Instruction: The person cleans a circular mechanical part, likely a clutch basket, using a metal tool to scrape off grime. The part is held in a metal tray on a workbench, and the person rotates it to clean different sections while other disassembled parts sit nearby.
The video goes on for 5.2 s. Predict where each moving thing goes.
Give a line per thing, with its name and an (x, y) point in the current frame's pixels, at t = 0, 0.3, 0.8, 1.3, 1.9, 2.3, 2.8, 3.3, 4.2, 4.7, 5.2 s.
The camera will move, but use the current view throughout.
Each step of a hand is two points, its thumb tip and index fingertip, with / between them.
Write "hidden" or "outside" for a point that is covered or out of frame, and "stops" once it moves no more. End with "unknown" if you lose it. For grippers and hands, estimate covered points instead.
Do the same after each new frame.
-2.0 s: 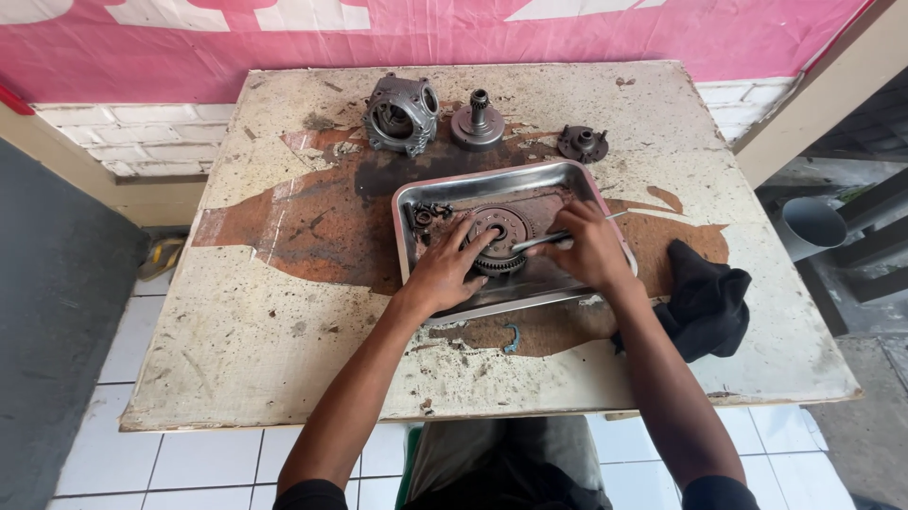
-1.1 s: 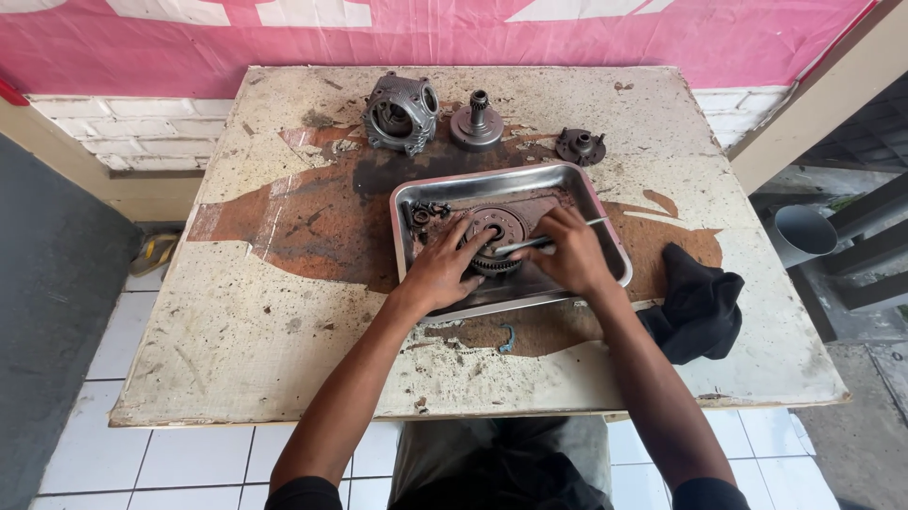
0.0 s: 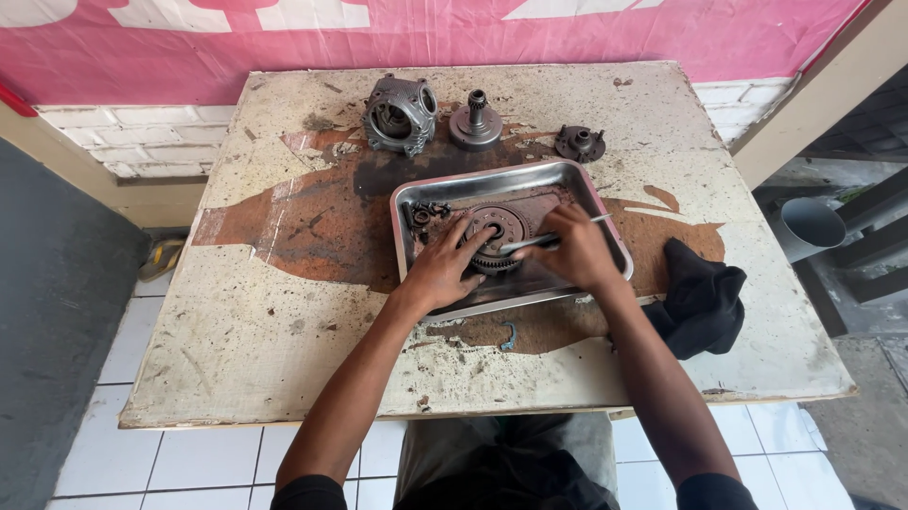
slim metal scraping tool: (543, 238) (524, 251) (543, 242) (548, 241) (537, 244) (546, 238) (536, 246) (516, 255) (545, 244) (557, 236) (540, 244)
right hand: (517, 258)/(540, 241) (500, 271)/(522, 250) (512, 261)/(535, 242) (517, 260)/(540, 241) (506, 266)/(530, 244) (518, 259)/(541, 239) (509, 268)/(530, 247) (490, 276)/(510, 254) (514, 263)/(536, 242) (529, 255)/(552, 237) (514, 265)/(534, 245)

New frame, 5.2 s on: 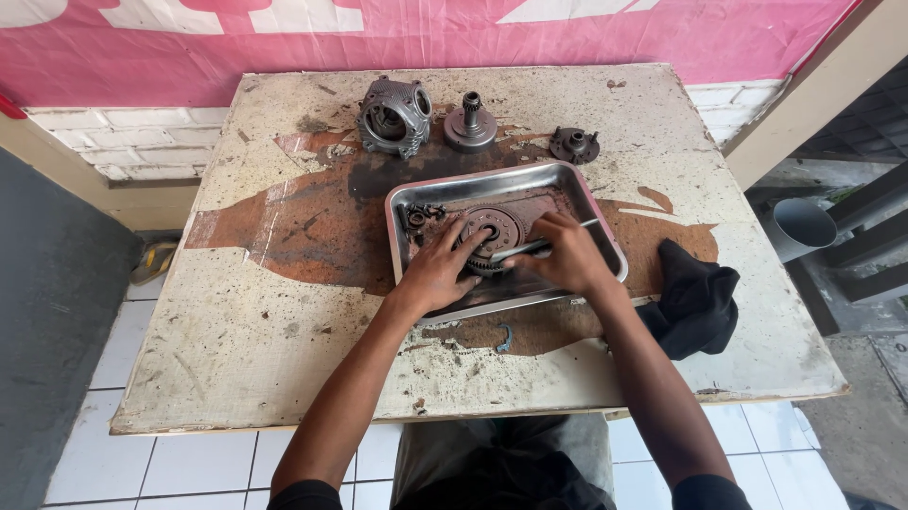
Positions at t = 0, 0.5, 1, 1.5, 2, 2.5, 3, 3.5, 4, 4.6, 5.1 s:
slim metal scraping tool: (535, 245) (509, 262) (503, 268) (513, 258) (531, 248) (547, 240) (546, 242) (542, 242) (531, 247) (542, 243) (531, 251)
right hand: (509, 266)/(529, 247) (484, 282)/(506, 259) (476, 291)/(501, 264) (485, 282)/(510, 257) (498, 269)/(524, 246) (515, 260)/(542, 240) (514, 261)/(539, 239) (514, 264)/(537, 242) (506, 270)/(525, 248) (514, 262)/(530, 247) (507, 275)/(524, 255)

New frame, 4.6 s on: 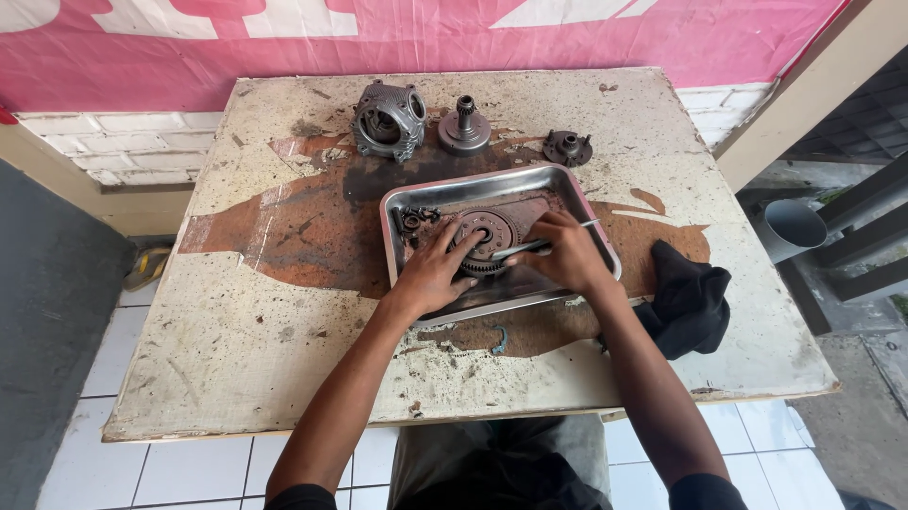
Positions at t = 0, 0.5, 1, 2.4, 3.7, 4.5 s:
slim metal scraping tool: (536, 244) (526, 252) (523, 251) (545, 238) (509, 262) (540, 240)
right hand: (509, 263)/(524, 248) (502, 276)/(518, 255) (498, 270)/(517, 249) (517, 259)/(537, 241) (484, 285)/(504, 263) (510, 261)/(531, 242)

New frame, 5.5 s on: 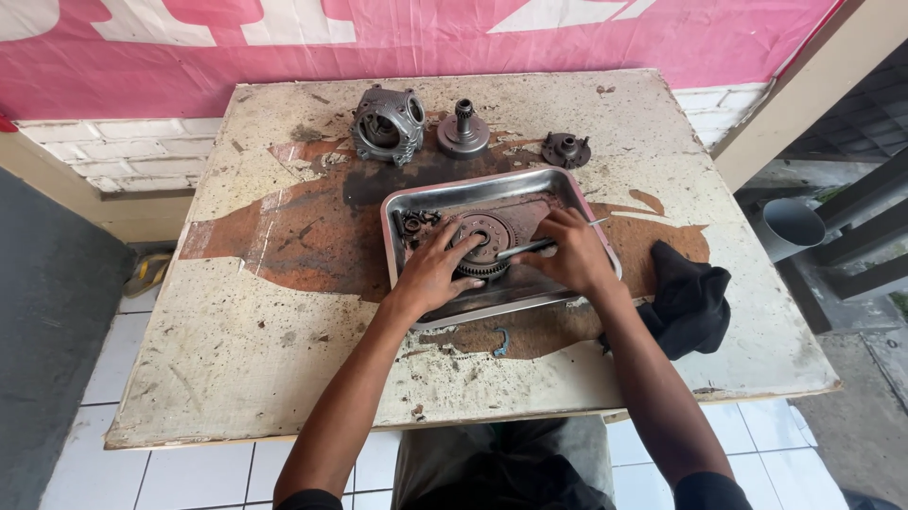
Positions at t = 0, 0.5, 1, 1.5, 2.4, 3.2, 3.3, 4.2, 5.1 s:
slim metal scraping tool: (542, 244) (525, 256) (509, 262) (515, 257) (517, 254) (538, 246) (521, 257) (536, 246) (527, 249)
right hand: (513, 265)/(532, 247) (502, 276)/(521, 256) (487, 282)/(505, 262) (492, 280)/(510, 260) (493, 276)/(512, 257) (507, 267)/(528, 249) (493, 277)/(514, 256) (510, 264)/(528, 248) (500, 266)/(518, 249)

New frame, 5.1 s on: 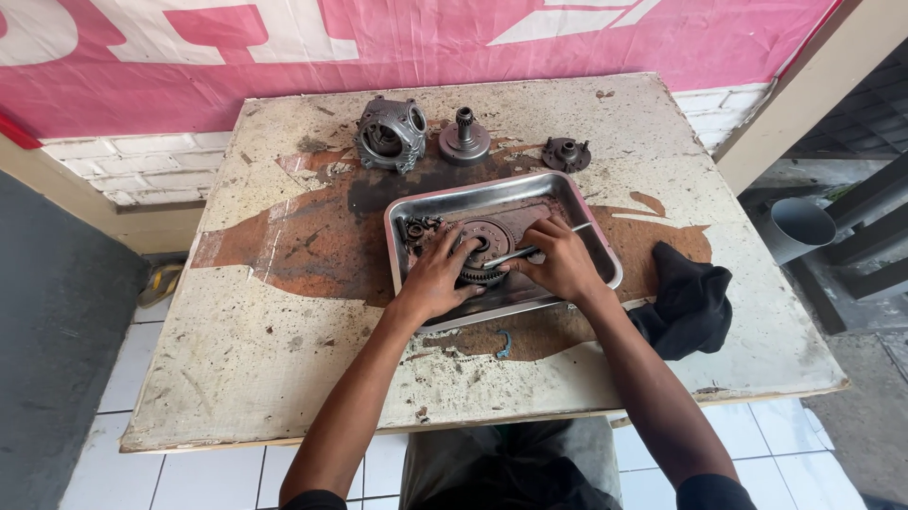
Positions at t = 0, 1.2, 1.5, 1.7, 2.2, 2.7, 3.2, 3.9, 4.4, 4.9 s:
slim metal scraping tool: (528, 251) (532, 251) (517, 260) (530, 255) (533, 250) (529, 253) (533, 252) (515, 266) (525, 259) (529, 252)
right hand: (502, 268)/(520, 251) (506, 270)/(520, 253) (497, 278)/(508, 262) (509, 271)/(521, 259) (514, 264)/(526, 253) (508, 267)/(519, 256) (514, 267)/(524, 256) (497, 282)/(507, 267) (503, 275)/(515, 262) (509, 267)/(521, 254)

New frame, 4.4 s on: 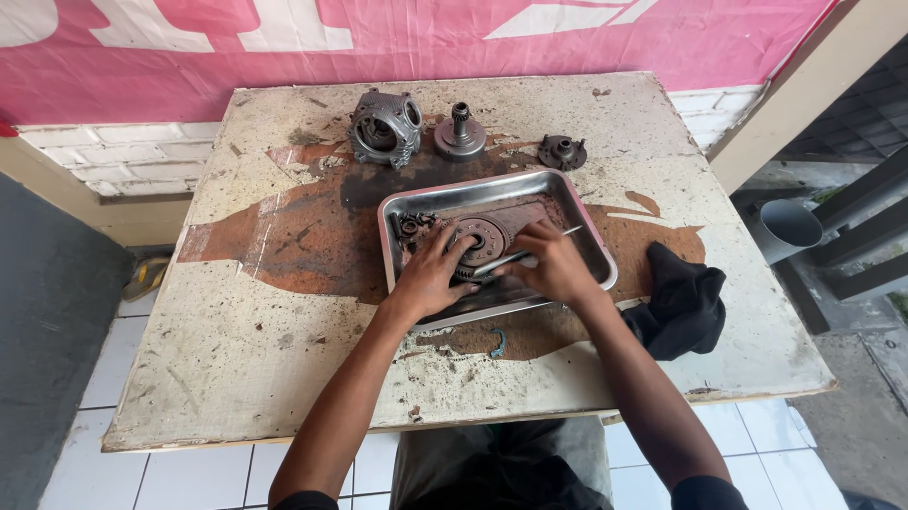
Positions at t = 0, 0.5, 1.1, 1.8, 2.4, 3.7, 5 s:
slim metal scraping tool: (519, 255) (524, 248) (523, 253) (538, 244) (526, 251) (502, 261) (532, 246)
right hand: (498, 271)/(509, 258) (503, 263)/(515, 249) (503, 268)/(513, 255) (515, 259)/(528, 246) (503, 267)/(514, 254) (483, 275)/(495, 261) (508, 261)/(523, 250)

